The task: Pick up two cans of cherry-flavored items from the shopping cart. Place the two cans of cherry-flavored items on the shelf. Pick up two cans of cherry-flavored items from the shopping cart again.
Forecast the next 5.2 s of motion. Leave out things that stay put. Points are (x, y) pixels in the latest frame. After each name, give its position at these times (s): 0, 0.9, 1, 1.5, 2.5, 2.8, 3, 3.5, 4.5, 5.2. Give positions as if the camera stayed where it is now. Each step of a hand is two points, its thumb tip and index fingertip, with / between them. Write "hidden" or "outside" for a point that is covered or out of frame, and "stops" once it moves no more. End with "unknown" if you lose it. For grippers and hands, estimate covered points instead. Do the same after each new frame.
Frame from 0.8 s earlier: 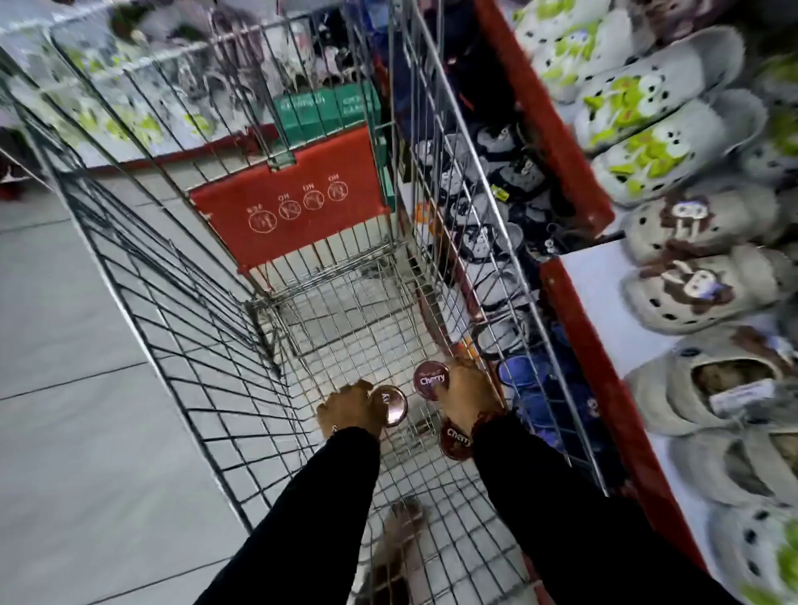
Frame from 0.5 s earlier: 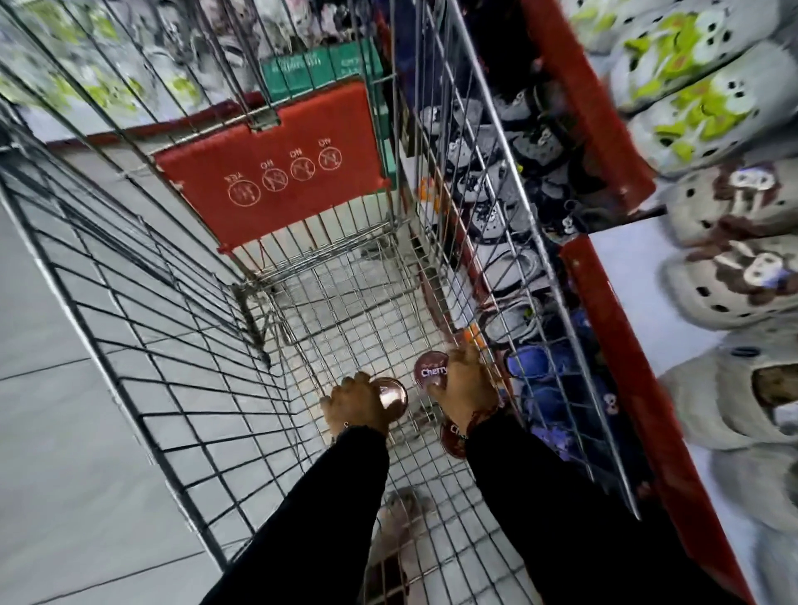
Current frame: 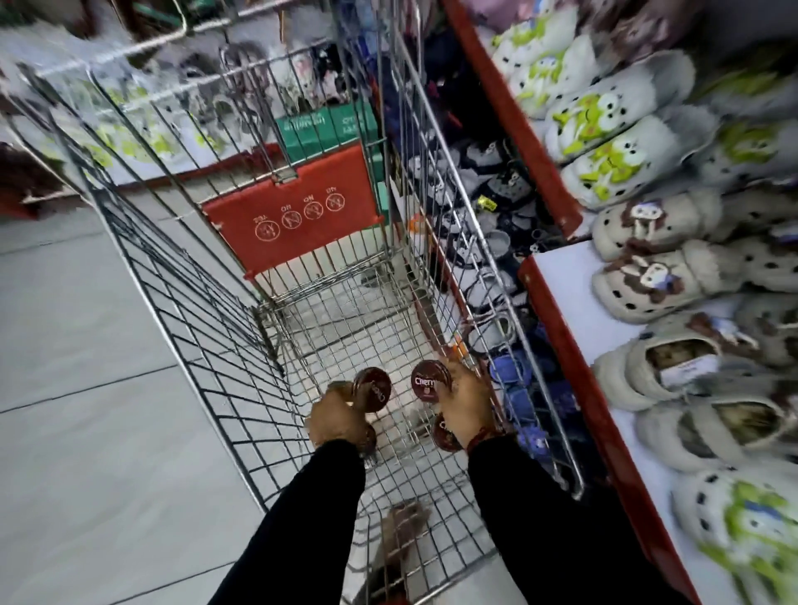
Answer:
round maroon Cherry tin: (372, 389) outside hidden hidden hidden hidden hidden hidden hidden hidden
round maroon Cherry tin: (430, 380) outside outside hidden hidden hidden hidden hidden hidden hidden

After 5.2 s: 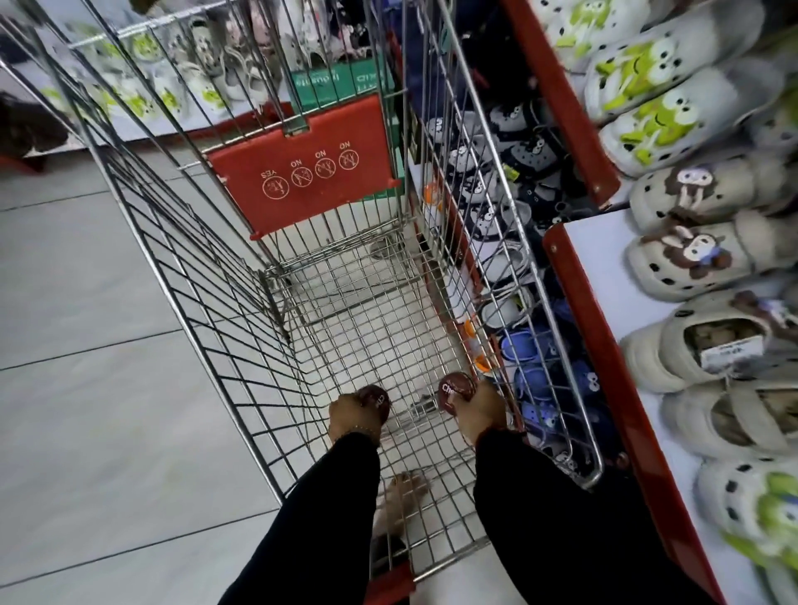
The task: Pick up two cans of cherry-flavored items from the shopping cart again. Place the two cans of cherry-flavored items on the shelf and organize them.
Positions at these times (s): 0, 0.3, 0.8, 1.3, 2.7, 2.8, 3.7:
round maroon Cherry tin: (372, 403) (392, 395) (576, 555) hidden hidden hidden hidden
round maroon Cherry tin: (456, 393) (457, 382) outside hidden hidden hidden hidden
left hand: (376, 401)/(358, 406) (386, 397)/(376, 401) (533, 573)/(538, 547) unknown
right hand: (455, 397)/(471, 394) (451, 393)/(476, 368) outside unknown

